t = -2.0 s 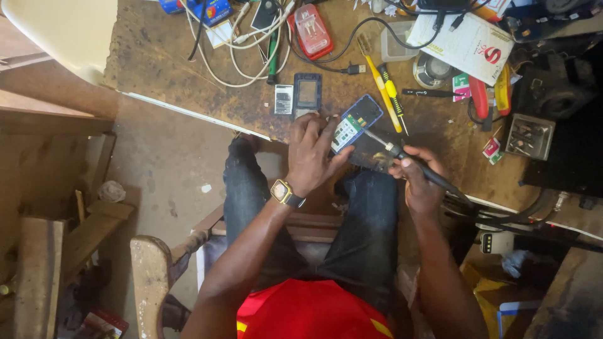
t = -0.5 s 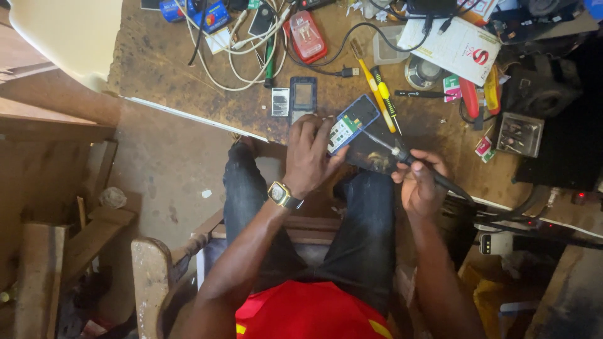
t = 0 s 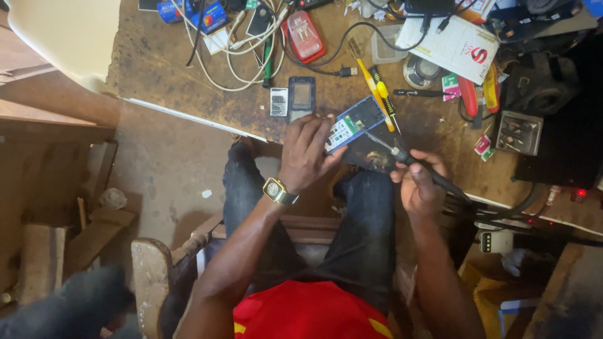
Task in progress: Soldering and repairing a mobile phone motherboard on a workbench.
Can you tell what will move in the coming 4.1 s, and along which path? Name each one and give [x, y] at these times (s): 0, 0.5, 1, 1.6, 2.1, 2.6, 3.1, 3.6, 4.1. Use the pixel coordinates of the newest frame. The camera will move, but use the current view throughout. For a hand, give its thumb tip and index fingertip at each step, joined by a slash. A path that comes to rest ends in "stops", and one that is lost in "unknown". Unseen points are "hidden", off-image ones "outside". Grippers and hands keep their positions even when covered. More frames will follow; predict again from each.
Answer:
blue phone body with exposed motherboard: [354, 123] [353, 124] [351, 124] [351, 125] [351, 126] [341, 106] [353, 129] stops
black-handled soldering iron: [408, 158] [407, 158] [404, 159] [406, 158] [414, 160] [435, 152] [415, 163] [403, 164] [402, 164]
left hand: [346, 145]/[333, 118] [347, 146]/[330, 119] [346, 147]/[332, 120] [347, 148]/[332, 122] [346, 149]/[333, 122] [321, 111]/[343, 125] [348, 154]/[332, 128] stops
right hand: [415, 167]/[415, 153] [412, 164]/[412, 152] [410, 166]/[410, 152] [414, 162]/[413, 151] [426, 165]/[421, 152] [456, 160]/[450, 147] [427, 167]/[423, 155] [403, 172]/[406, 160] [403, 170]/[407, 158]

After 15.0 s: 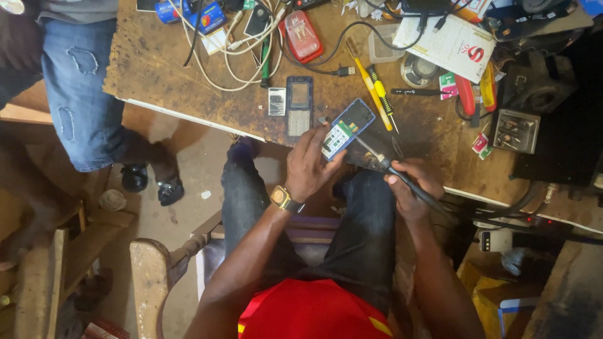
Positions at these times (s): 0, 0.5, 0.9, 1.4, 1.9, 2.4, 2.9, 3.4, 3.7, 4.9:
left hand: [343, 150]/[327, 126] [343, 151]/[327, 127] [343, 152]/[327, 127] [342, 151]/[326, 127] [342, 151]/[326, 127] [342, 151]/[327, 128] [342, 152]/[327, 128] [345, 151]/[329, 129] [352, 148]/[333, 126] [215, 53]/[210, 48]
right hand: [389, 174]/[394, 165] [388, 173]/[395, 166] [392, 173]/[398, 165] [394, 175]/[399, 166] [392, 174]/[398, 165] [388, 174]/[394, 166] [387, 172]/[392, 164] [391, 174]/[396, 165] [397, 172]/[401, 163] [405, 170]/[407, 159]

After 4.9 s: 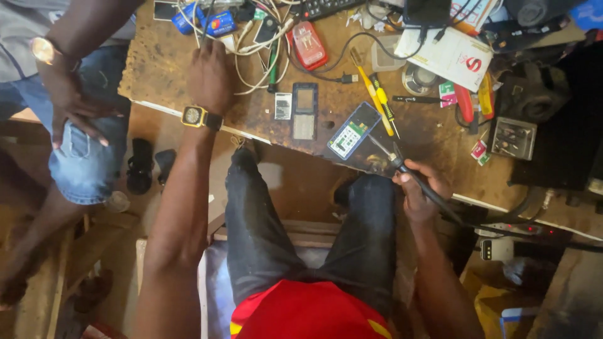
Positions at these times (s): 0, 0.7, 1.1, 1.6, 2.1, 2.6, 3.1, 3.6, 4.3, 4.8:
black-handled soldering iron: [403, 169] [405, 169] [409, 167] [432, 165] [435, 165] [440, 165] stops
small white LCD screen with orange ribbon: [227, 43] [225, 53] [216, 46] [384, 90] [384, 104] [397, 89] hidden hidden hidden hidden
small clear plastic container: [388, 54] [388, 54] [388, 54] [388, 54] [399, 74] [411, 86] stops
left hand: [226, 58]/[222, 53] [223, 62]/[207, 38] [202, 55]/[199, 38] [375, 78]/[381, 76] [380, 89]/[383, 91] [387, 81]/[393, 76] [402, 70]/[411, 62] [390, 80]/[404, 74] [403, 83]/[407, 69] [391, 74]/[408, 66]
right hand: [406, 173]/[408, 163] [407, 173]/[409, 163] [413, 172]/[415, 162] [439, 173]/[439, 164] [443, 173]/[444, 163] [447, 172]/[450, 162] stops

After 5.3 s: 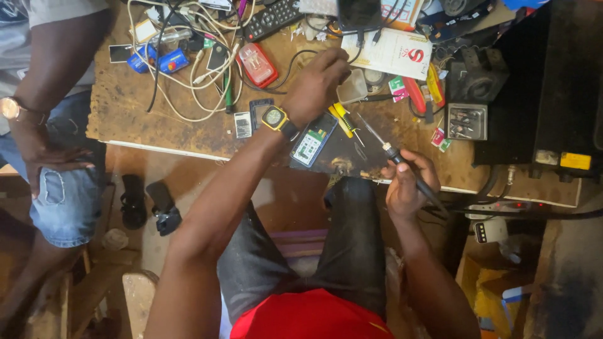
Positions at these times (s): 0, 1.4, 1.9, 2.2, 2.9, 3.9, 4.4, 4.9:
blue phone body with exposed motherboard: [314, 140] [314, 140] [314, 140] [307, 132] [302, 119] stops
black-handled soldering iron: [396, 157] [379, 164] [388, 158] [382, 160] [383, 164] [377, 167] [374, 168] [372, 169]
small white LCD screen with orange ribbon: hidden [355, 163] [346, 170] [328, 156] [308, 140] stops
left hand: [346, 74]/[346, 71] [347, 158]/[343, 148] [355, 179]/[344, 153] [334, 163]/[323, 141] [304, 146]/[307, 120] stops
right hand: [403, 164]/[404, 155] [361, 169]/[370, 160] [374, 171]/[384, 155] [374, 173]/[385, 154] [386, 163]/[384, 155] [377, 167]/[378, 158] [374, 168]/[375, 161] [370, 171]/[374, 164]

